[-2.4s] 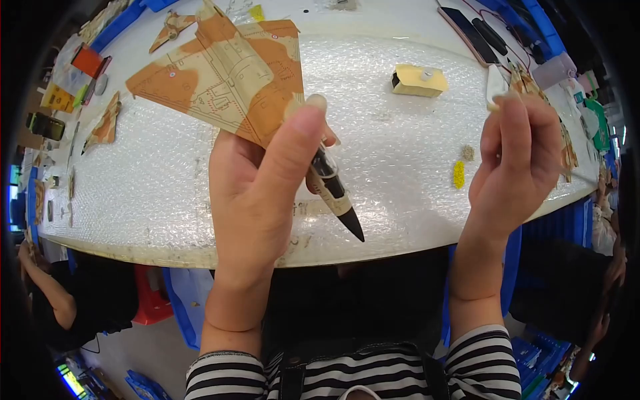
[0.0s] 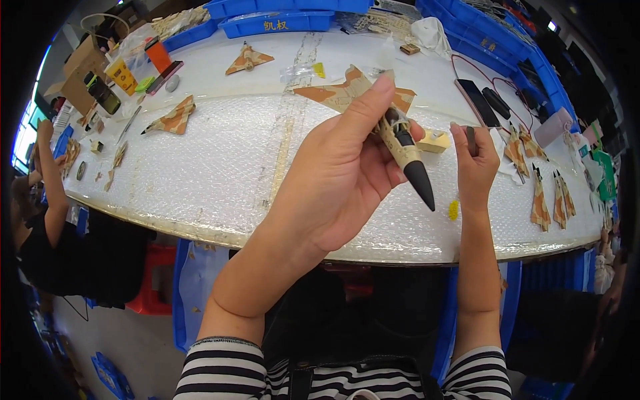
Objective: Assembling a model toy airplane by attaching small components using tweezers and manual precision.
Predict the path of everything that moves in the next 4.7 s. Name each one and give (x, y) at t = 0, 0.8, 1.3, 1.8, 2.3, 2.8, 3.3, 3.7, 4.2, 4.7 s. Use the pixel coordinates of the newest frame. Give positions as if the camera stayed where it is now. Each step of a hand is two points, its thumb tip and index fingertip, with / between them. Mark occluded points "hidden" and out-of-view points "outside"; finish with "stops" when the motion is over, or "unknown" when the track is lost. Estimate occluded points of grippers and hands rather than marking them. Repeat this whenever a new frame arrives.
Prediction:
camouflage model jet with black nose: (372, 108) (354, 115) (351, 118) (351, 119) (367, 145) (398, 182) (396, 181) (396, 179) (375, 122) (383, 125)
metal tweezers: (471, 140) (471, 145) (470, 149) (470, 148) (510, 205) (446, 283) (440, 281) (439, 276) (524, 185) (510, 184)
left hand: (377, 89)/(398, 107) (347, 102)/(362, 117) (342, 103)/(367, 122) (346, 101)/(361, 122) (350, 136)/(374, 156) (375, 174)/(378, 217) (377, 171)/(374, 214) (375, 171)/(378, 211) (372, 112)/(402, 142) (372, 105)/(409, 139)

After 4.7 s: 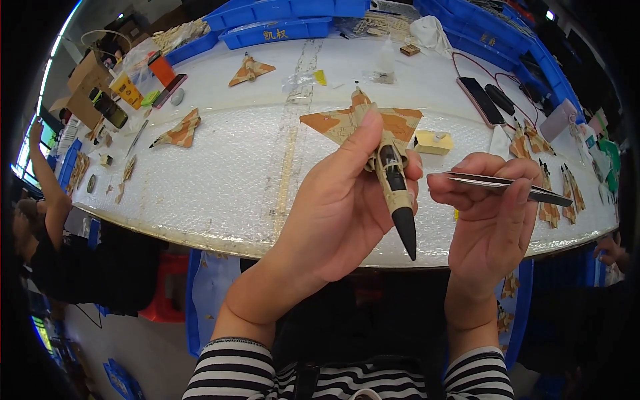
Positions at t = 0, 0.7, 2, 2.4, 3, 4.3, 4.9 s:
camouflage model jet with black nose: (374, 134) (349, 92) (226, 143) (227, 143) (226, 137) (451, 156) (441, 141)
metal tweezers: (508, 186) (567, 216) (439, 288) (442, 286) (476, 286) (479, 395) (523, 343)
left hand: (363, 115)/(401, 146) (346, 89)/(389, 114) (233, 160)/(288, 136) (234, 161)/(288, 136) (231, 148)/(299, 151) (436, 135)/(491, 181) (429, 115)/(482, 190)
right hand: (532, 179)/(500, 164) (583, 221)/(561, 185) (356, 292)/(389, 261) (358, 292)/(391, 260) (438, 324)/(450, 258) (464, 328)/(494, 265) (471, 294)/(523, 205)

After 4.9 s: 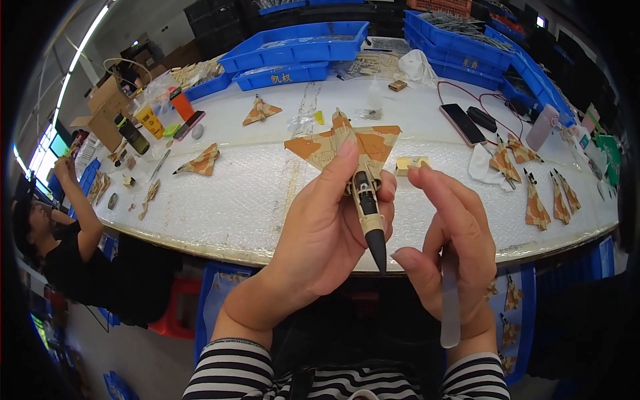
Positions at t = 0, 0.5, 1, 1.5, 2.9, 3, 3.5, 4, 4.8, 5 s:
camouflage model jet with black nose: (352, 156) (337, 146) (332, 156) hidden (348, 146) (342, 152) (368, 256) (376, 216) (379, 223) (379, 223)
metal tweezers: (450, 292) (433, 256) (400, 262) (401, 260) (415, 269) (493, 247) (445, 235) (454, 154) (445, 175) (424, 193)
glue needle with beige handle: hidden hidden hidden hidden hidden hidden hidden (415, 158) (424, 158) (402, 182)
left hand: (345, 143)/(385, 180) (336, 160)/(365, 183) (339, 176)/(368, 148) unknown
right hand: (393, 250)/(411, 183) (390, 253)/(361, 245) (352, 262)/(326, 286) (355, 261)/(329, 289) (380, 223)/(402, 144) (460, 194)/(465, 141) (417, 235)/(404, 234) (434, 159)/(431, 161) (424, 163)/(425, 156) (403, 181)/(404, 176)

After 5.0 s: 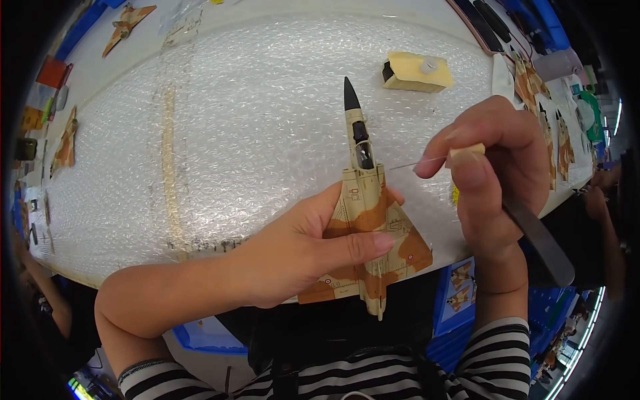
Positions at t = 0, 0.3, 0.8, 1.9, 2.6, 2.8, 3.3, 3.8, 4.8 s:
camouflage model jet with black nose: (368, 215) (370, 215) (369, 216) (369, 214) (369, 212) (367, 212) (366, 212) (362, 216) (386, 247)
metal tweezers: (530, 228) (489, 235) (485, 236) (524, 83) (491, 231) (486, 231) (484, 231) (517, 126) (541, 189)
glue needle with beige handle: (460, 153) (441, 176) (439, 177) (474, 52) (428, 181) (426, 180) (423, 181) (428, 63) (428, 63)
left hand: (392, 239)/(398, 202) (393, 238)/(397, 206) (393, 239)/(398, 208) (392, 237)/(394, 203) (393, 236)/(396, 204) (390, 238)/(397, 206) (391, 236)/(396, 207) (387, 238)/(392, 197) (386, 264)/(397, 200)
right hand: (462, 150)/(461, 132) (425, 185)/(432, 160) (418, 187)/(426, 162) (491, 55)/(487, 44) (413, 193)/(423, 180) (410, 194)/(420, 182) (406, 194)/(417, 178) (512, 77)/(504, 81) (550, 173)/(530, 166)

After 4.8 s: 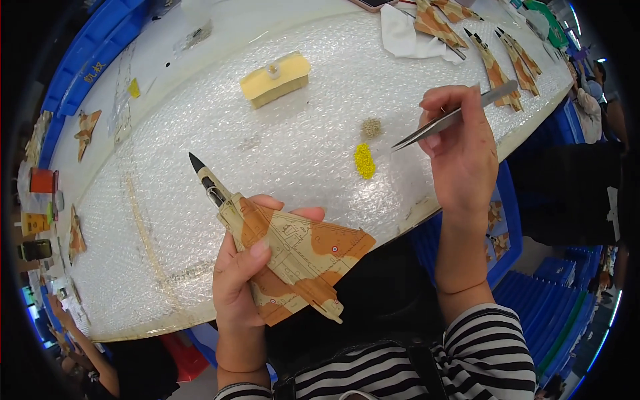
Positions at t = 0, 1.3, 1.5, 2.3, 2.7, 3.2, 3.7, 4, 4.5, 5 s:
camouflage model jet with black nose: (268, 245) (283, 247) (282, 246) (282, 244) (282, 244) (270, 245) (268, 243) stops
metal tweezers: (455, 116) (432, 185) (429, 190) (436, 174) (436, 170) (401, 194) (400, 203) (397, 213) (387, 243) (387, 242)
tiny yellow plastic part: hidden hidden hidden hidden (370, 151) (315, 203) stops
left hand: (265, 259)/(274, 202) (285, 272)/(292, 213) (285, 272)/(293, 212) (286, 272)/(293, 212) (288, 272)/(295, 214) (285, 269)/(291, 208) unknown
right hand: (458, 92)/(426, 99) (392, 177)/(402, 162) (389, 181)/(398, 167) (397, 172)/(403, 157) (398, 171)/(401, 155) (356, 220)/(364, 196) (353, 211)/(359, 190) (350, 219)/(357, 203) (351, 239)/(358, 232) (350, 235)/(353, 223)

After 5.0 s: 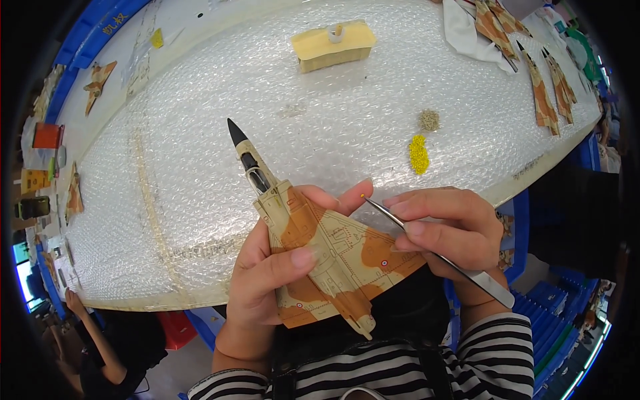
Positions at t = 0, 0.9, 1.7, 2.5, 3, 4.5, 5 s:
camouflage model jet with black nose: (300, 230) (310, 225) (309, 224) (309, 224) (305, 224) (321, 236) (321, 233)
metal tweezers: (440, 250) (414, 247) (390, 247) (389, 255) (401, 251) (493, 164) (493, 164)
left hand: (309, 256)/(327, 194) (332, 245)/(324, 186) (332, 241)/(326, 183) (332, 241)/(324, 180) (331, 244)/(322, 184) (316, 285)/(335, 204) (319, 278)/(338, 198)
right hand: (398, 235)/(408, 224) (333, 239)/(336, 223) (323, 230)/(330, 213) (319, 234)/(320, 222) (335, 230)/(338, 217) (458, 166)/(467, 149) (457, 165)/(466, 150)

